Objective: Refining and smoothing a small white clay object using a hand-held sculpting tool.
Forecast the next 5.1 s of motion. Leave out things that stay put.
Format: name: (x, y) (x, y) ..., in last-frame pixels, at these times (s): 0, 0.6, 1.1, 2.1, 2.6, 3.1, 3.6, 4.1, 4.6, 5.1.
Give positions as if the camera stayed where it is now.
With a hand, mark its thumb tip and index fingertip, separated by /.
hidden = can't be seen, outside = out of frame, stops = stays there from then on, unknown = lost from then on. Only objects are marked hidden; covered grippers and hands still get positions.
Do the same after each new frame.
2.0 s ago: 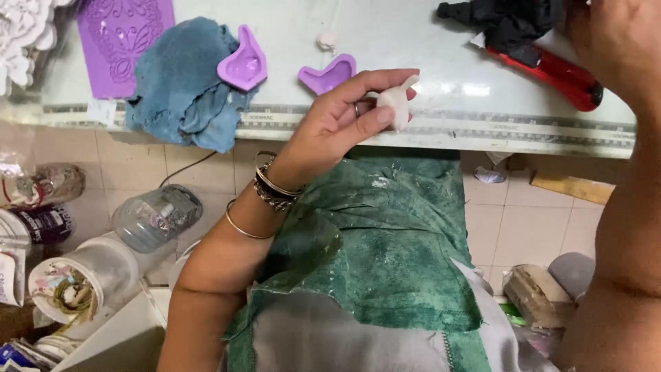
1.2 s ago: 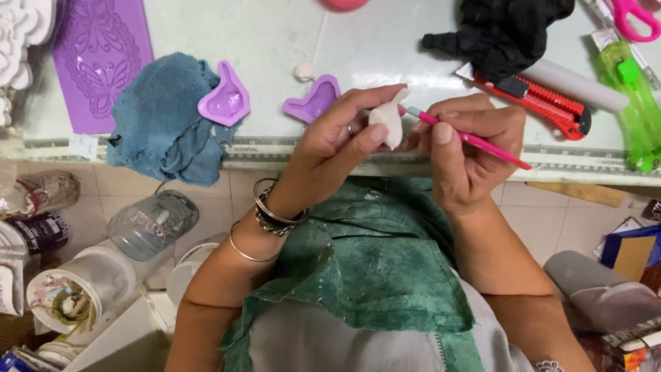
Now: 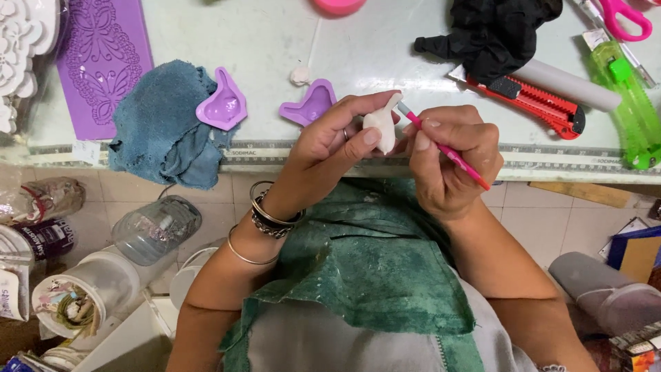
pink sculpting tool with grey tip: (443, 146) (443, 147) (447, 144) (459, 135) (462, 145) (463, 159) (449, 157) (459, 141) (457, 148) (452, 155)
left hand: (375, 135)/(393, 95) (375, 136)/(392, 95) (377, 135)/(394, 95) (380, 139)/(400, 101) (379, 137)/(400, 100) (374, 142)/(387, 111) (374, 135)/(394, 113) stops
right hand: (423, 131)/(434, 130) (422, 133)/(430, 133) (429, 128)/(436, 128) (437, 130)/(437, 127) (440, 136)/(438, 135) (446, 158)/(442, 154) (429, 150)/(416, 162) (439, 138)/(425, 149) (443, 142)/(431, 146) (435, 145)/(432, 146)

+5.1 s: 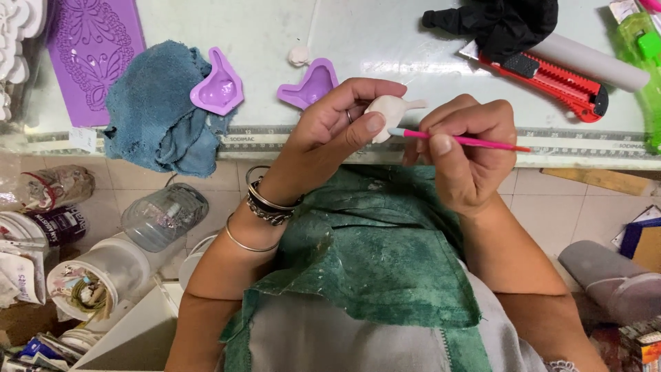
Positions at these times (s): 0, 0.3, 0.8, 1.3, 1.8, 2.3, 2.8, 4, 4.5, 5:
small white clay bird figure: (387, 115) (387, 115) (387, 116) (388, 134) stops
pink sculpting tool with grey tip: (460, 141) (466, 134) (450, 165) (443, 163) (465, 152) (471, 146) (463, 151) (475, 142) (441, 169) (459, 155)
left hand: (379, 120)/(401, 93) (379, 118)/(402, 92) (378, 120)/(401, 94) (382, 133)/(414, 106) (377, 136)/(411, 103) (379, 135)/(411, 104) (379, 137)/(411, 103) (383, 137)/(415, 104) (379, 136)/(412, 104) (378, 137)/(410, 106)
right hand: (442, 131)/(438, 131) (450, 129)/(449, 125) (431, 153)/(430, 155) (431, 150)/(432, 149) (454, 140)/(443, 141) (456, 133)/(442, 137) (450, 137)/(437, 142) (457, 131)/(451, 131) (428, 158)/(429, 162) (444, 142)/(441, 155)

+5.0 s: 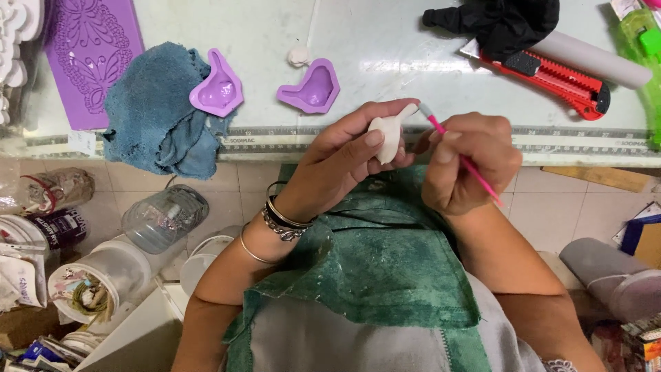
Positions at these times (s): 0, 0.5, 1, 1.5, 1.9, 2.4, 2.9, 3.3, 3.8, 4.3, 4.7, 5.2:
small white clay bird figure: (387, 135) (385, 136) (375, 125) (368, 129) (379, 136) (384, 142) (382, 141) (382, 143) (384, 144) (384, 141) (383, 145) (383, 148)
pink sculpting tool with grey tip: (461, 155) (510, 137) (508, 138) (472, 95) (452, 104) (470, 142) (471, 148) (478, 149) (469, 158) (463, 164) (469, 73) (445, 99)
left hand: (380, 138)/(411, 106) (389, 140)/(418, 124) (395, 136)/(395, 92) (387, 146)/(373, 89) (400, 162)/(390, 106) (400, 163)/(405, 112) (399, 162)/(403, 113) (397, 156)/(405, 116) (391, 153)/(409, 119) (394, 154)/(406, 113) (394, 170)/(397, 101) (395, 172)/(396, 116)
right hand: (446, 142)/(443, 155) (501, 129)/(507, 125) (501, 132)/(501, 126) (462, 92)/(449, 94) (443, 98)/(429, 106) (460, 134)/(443, 129) (463, 142)/(444, 134) (468, 139)/(448, 137) (455, 158)/(440, 149) (452, 162)/(444, 151) (442, 113)/(449, 94) (412, 133)/(431, 114)

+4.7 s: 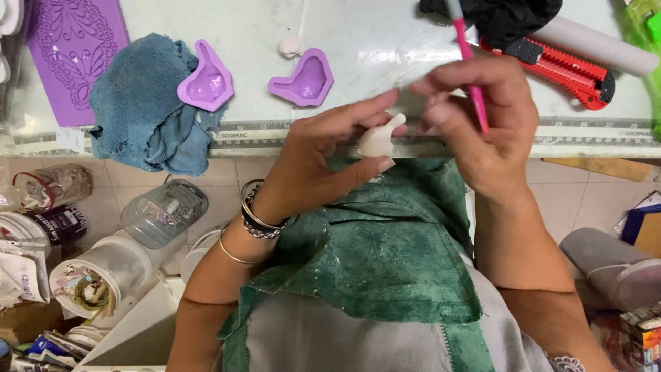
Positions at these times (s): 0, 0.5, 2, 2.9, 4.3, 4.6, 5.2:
pink sculpting tool with grey tip: (468, 62) (443, 90) (479, 121) (466, 144) (472, 135) (464, 141) (458, 140)
left hand: (390, 165)/(392, 93) (390, 167)/(391, 109) (391, 158)/(400, 111) (391, 155)/(398, 104) stops
right hand: (439, 105)/(447, 84) (408, 126)/(428, 106) (490, 114)/(475, 111) (480, 141)/(458, 137) (480, 135)/(460, 127) (475, 136)/(454, 132) (464, 136)/(445, 138)

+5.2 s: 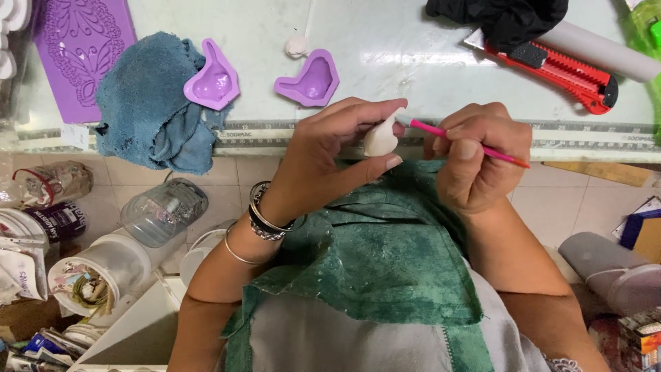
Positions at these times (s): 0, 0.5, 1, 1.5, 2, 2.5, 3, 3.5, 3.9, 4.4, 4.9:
pink sculpting tool with grey tip: (463, 142) (467, 131) (470, 117) (468, 118) (468, 125) (478, 148) (472, 144) (468, 145) (471, 143) (483, 103) (511, 129)
left hand: (397, 161)/(402, 106) (398, 161)/(402, 104) (402, 170)/(398, 113) (404, 173)/(394, 115) (404, 173)/(394, 115) (419, 172)/(392, 118) (415, 171)/(387, 131) (415, 170)/(388, 132) (416, 170)/(389, 132) (412, 171)/(381, 119) (398, 150)/(394, 106)
right hand: (470, 138)/(449, 140) (471, 126)/(454, 129) (479, 108)/(463, 112) (475, 109)/(462, 113) (473, 116)/(461, 119) (489, 138)/(470, 139) (481, 135)/(459, 136) (476, 137)/(458, 136) (478, 135)/(458, 139) (488, 100)/(480, 106) (511, 122)/(498, 121)

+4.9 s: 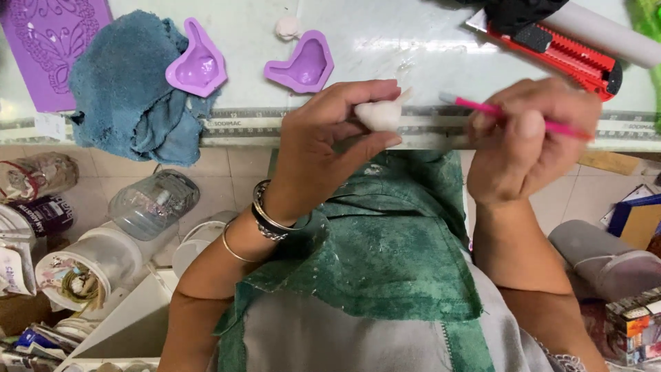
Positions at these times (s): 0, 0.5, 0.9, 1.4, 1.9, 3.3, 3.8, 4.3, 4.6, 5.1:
small white clay bird figure: (380, 115) (382, 120) (382, 120) (382, 122) (384, 122) (386, 132) stops
pink sculpting tool with grey tip: (515, 117) (465, 139) (465, 137) (470, 131) (480, 129) (480, 125) (479, 128) (473, 131) (481, 125) (478, 127)
left hand: (396, 139)/(392, 92) (403, 138)/(399, 97) (407, 138)/(399, 96) (406, 138)/(398, 99) (406, 136)/(398, 99) (417, 155)/(401, 106) stops
right hand: (516, 109)/(502, 108) (472, 133)/(451, 133) (476, 129)/(451, 131) (480, 122)/(457, 124) (488, 122)/(466, 122) (488, 120)/(467, 117) (485, 122)/(463, 124) (484, 123)/(463, 123) (491, 120)/(469, 118) (485, 120)/(464, 118)

